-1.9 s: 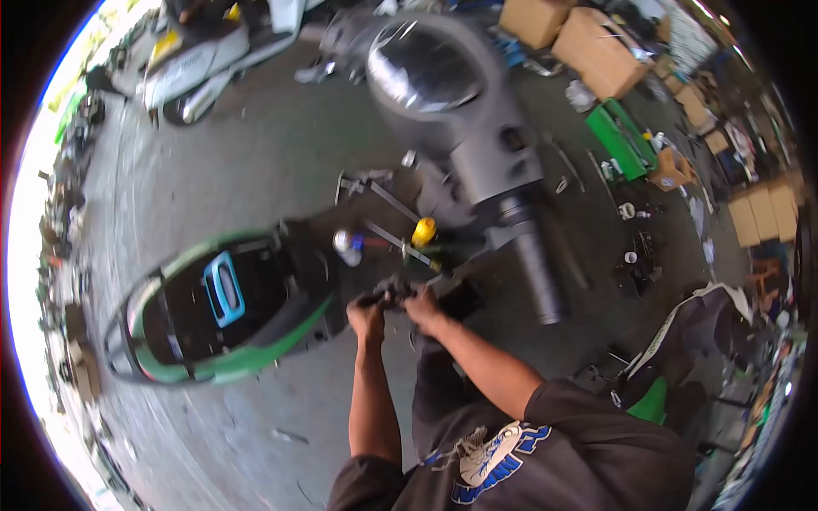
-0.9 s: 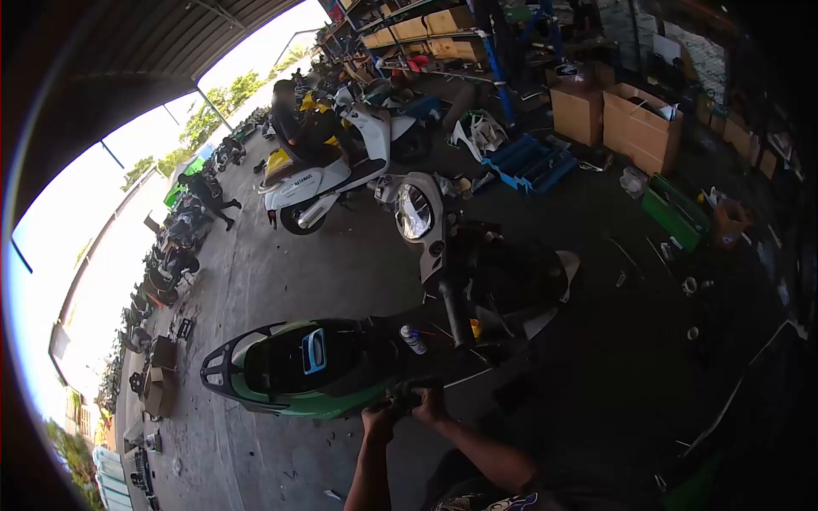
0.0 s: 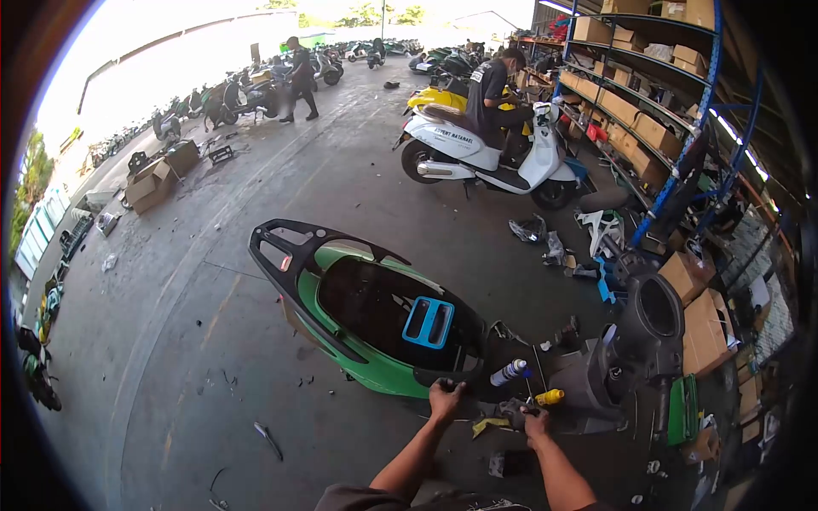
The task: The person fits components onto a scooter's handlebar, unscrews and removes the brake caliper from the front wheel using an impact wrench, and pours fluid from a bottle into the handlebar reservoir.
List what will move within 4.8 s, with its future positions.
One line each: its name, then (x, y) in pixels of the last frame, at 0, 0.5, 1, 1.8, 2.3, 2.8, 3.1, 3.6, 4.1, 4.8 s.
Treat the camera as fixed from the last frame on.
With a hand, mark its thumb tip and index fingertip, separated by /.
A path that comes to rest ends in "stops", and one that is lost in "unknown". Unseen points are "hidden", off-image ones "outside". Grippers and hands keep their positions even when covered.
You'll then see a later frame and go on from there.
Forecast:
black brake reservoir cap: (447, 385) (412, 420) (478, 402) (521, 411) (541, 424) (563, 464) (605, 495) outside (667, 510) outside
left hand: (464, 382)/(453, 386) (422, 417)/(416, 418) (491, 408)/(489, 398) (519, 418)/(519, 402) (533, 415)/(542, 408) (560, 449)/(565, 442) (603, 485)/(604, 472) outside/(646, 509) outside/(668, 502) outside/(658, 507)
right hand: (519, 412)/(525, 411) (468, 418)/(476, 405) (487, 418)/(494, 406) (523, 429)/(535, 409) (546, 445)/(561, 418) (568, 475)/(578, 450) (605, 504)/(621, 483) outside outside/(676, 503) outside/(663, 509)

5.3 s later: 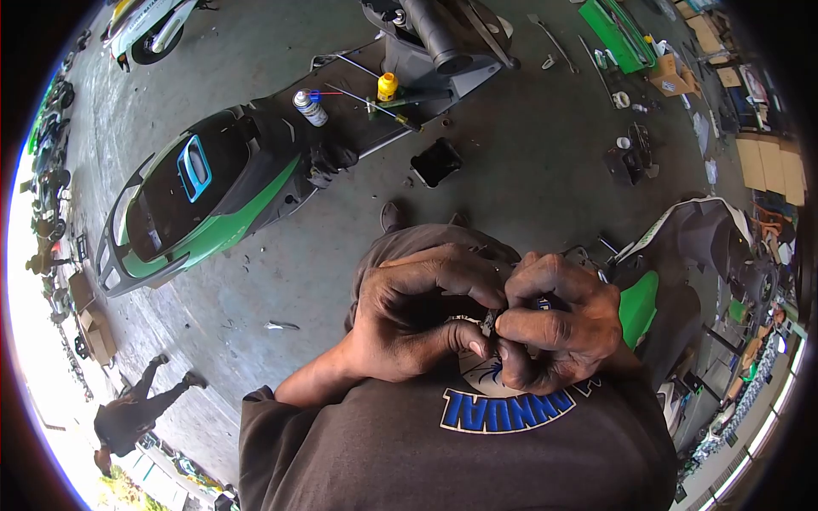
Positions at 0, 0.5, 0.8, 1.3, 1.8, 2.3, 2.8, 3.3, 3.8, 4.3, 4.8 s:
black brake reservoir cap: (489, 324) (492, 324) (495, 315) (490, 317) (488, 331) (490, 333) (492, 337) (488, 328) (470, 328) (458, 310) (472, 314)
left hand: (489, 357)/(492, 307) (488, 353)/(493, 309) (490, 343)/(499, 294) (492, 338)/(493, 300) (486, 353)/(491, 318) (485, 354)/(492, 318) (493, 358)/(495, 327) (485, 354)/(484, 313) (468, 351)/(466, 316) (460, 333)/(453, 297) (467, 335)/(468, 300)
right hand: (499, 344)/(497, 326) (492, 341)/(491, 326) (509, 336)/(515, 308) (502, 324)/(503, 311) (502, 344)/(500, 331) (499, 351)/(503, 329) (501, 355)/(502, 338) (504, 343)/(509, 315) (484, 341)/(488, 326) (475, 326)/(480, 309) (491, 323)/(495, 294)

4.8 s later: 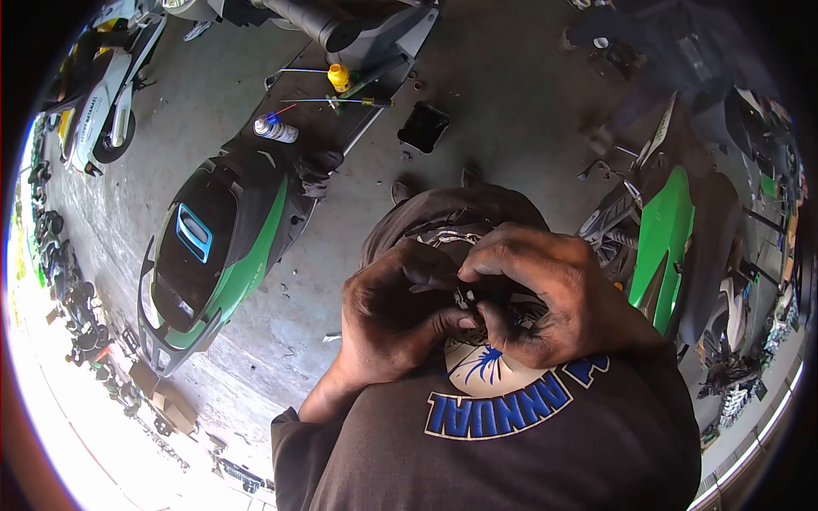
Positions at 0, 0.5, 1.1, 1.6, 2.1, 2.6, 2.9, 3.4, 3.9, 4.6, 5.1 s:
black brake reservoir cap: (467, 301) (484, 313) (494, 303) (499, 298) (502, 295) (510, 312) (511, 304) (519, 306) (516, 293) (529, 257) (638, 192)
left hand: (470, 324)/(457, 286) (484, 332)/(470, 296) (502, 324)/(459, 247) (502, 320)/(468, 243) (496, 322)/(467, 250) (499, 327)/(472, 259) (508, 329)/(481, 260) (515, 320)/(492, 256) (512, 314)/(489, 251) (533, 290)/(522, 235) (643, 214)/(618, 170)
right hand: (492, 305)/(480, 275) (507, 310)/(498, 294) (506, 329)/(515, 286) (512, 330)/(520, 289) (522, 315)/(516, 277) (535, 307)/(502, 300) (539, 312)/(519, 308) (541, 309)/(516, 306) (549, 290)/(531, 287) (549, 293)/(549, 253) (634, 217)/(660, 184)

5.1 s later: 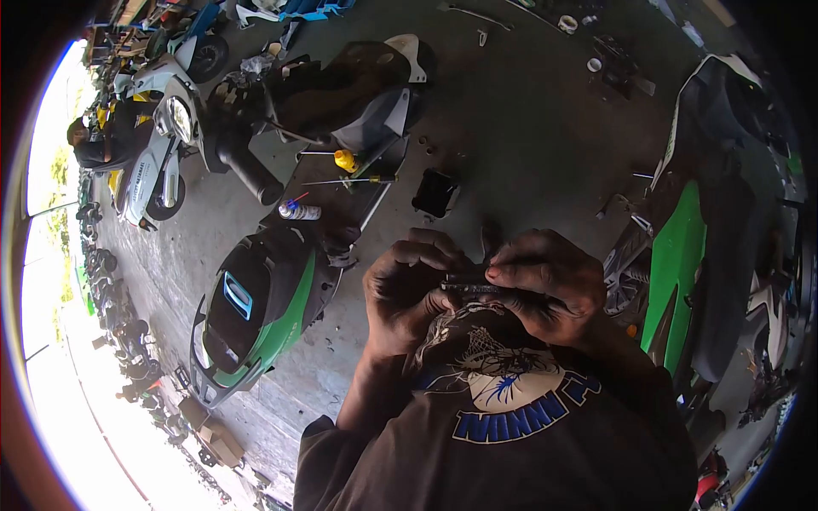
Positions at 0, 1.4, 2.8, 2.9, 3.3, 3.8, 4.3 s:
black brake reservoir cap: (469, 281) (239, 90) (285, 50) (278, 53) (251, 71) (235, 63) (245, 53)
grey scooter handlebar with headlight: (194, 124) (194, 124) (210, 118) (212, 119) stops
left hand: (461, 305)/(449, 265) (250, 92)/(241, 104) (299, 159)/(242, 196) (301, 168)/(250, 201) (296, 167)/(252, 199) (251, 161)/(288, 163) (265, 160)/(284, 170)
right hand: (488, 300)/(490, 270) (246, 80)/(248, 83) (283, 51)/(286, 55) (276, 55)/(278, 59) (252, 73)/(252, 76) (235, 60)/(237, 60) (246, 49)/(250, 48)

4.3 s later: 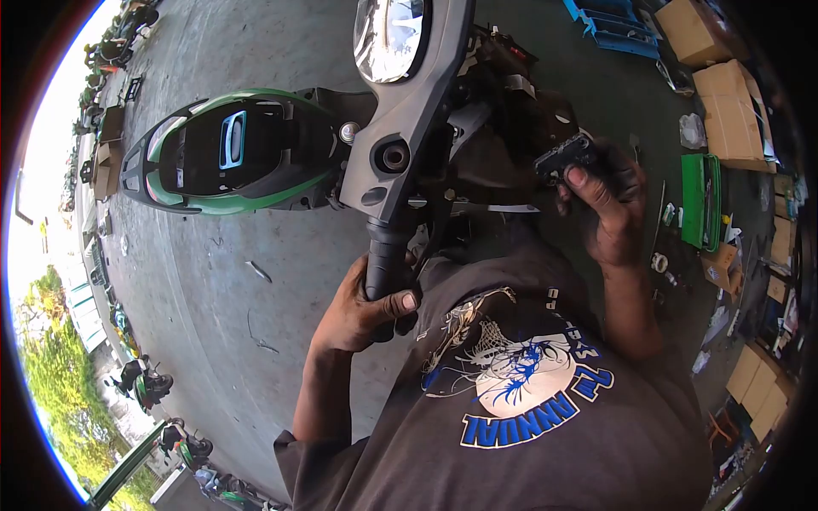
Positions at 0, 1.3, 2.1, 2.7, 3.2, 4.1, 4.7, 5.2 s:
black brake reservoir cap: (564, 157) (556, 157) (557, 152) (562, 153) (562, 154) (508, 140) (455, 132) (460, 134)
black brake lever: (429, 250) (430, 246) (431, 248) (456, 268) (457, 266) (434, 248) (456, 269) (456, 269)
left hand: (415, 302)/(407, 257) (419, 293)/(400, 253) (416, 295)/(403, 250) (419, 289)/(402, 244) (414, 285)/(412, 245) (414, 283)/(407, 248) (419, 281)/(382, 224) (423, 283)/(392, 224)
right hand: (573, 166)/(573, 159) (567, 172)/(569, 156) (565, 167)/(565, 156) (570, 167)/(570, 158) (572, 166)/(573, 156) (521, 154)/(527, 148) (449, 147)/(447, 127) (451, 143)/(461, 127)

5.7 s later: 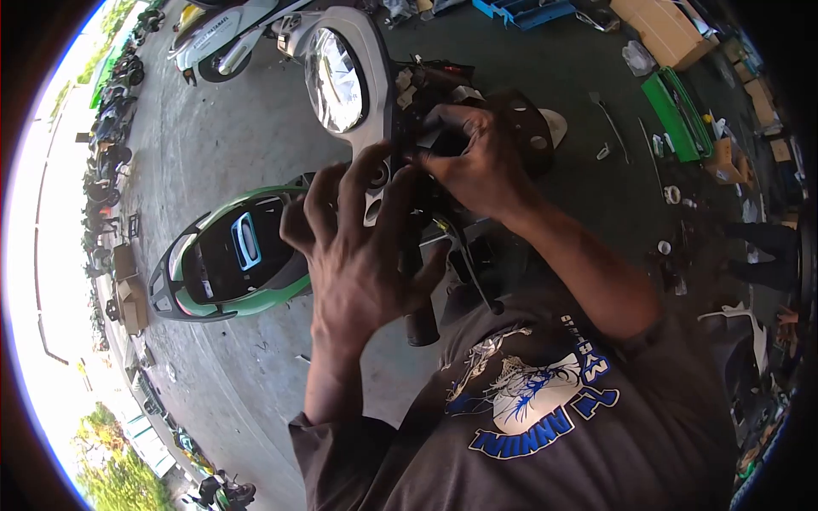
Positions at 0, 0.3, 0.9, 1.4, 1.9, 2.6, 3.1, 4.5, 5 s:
grey scooter handlebar with headlight: (358, 96) (358, 86) (349, 86) (345, 85) (350, 90) (331, 91) (344, 88) (346, 81) (345, 77)
black brake lever: (470, 268) (470, 268) (461, 246) (424, 274) (460, 245) (445, 266) (469, 267) (446, 246) (450, 246)
left hand: (424, 236)/(388, 164) (385, 252)/(411, 177) (374, 238)/(425, 158) (379, 234)/(424, 157) (387, 240)/(433, 162) (404, 236)/(437, 158) (409, 220)/(436, 145) (405, 220)/(420, 176) (406, 217)/(412, 174)
right hand: (414, 150)/(421, 135) (449, 248)/(475, 189) (431, 287)/(467, 266) (449, 283)/(482, 278) (432, 273)/(478, 257) (406, 252)/(483, 287) (451, 243)/(515, 285) (428, 252)/(487, 268) (440, 255)/(497, 268)

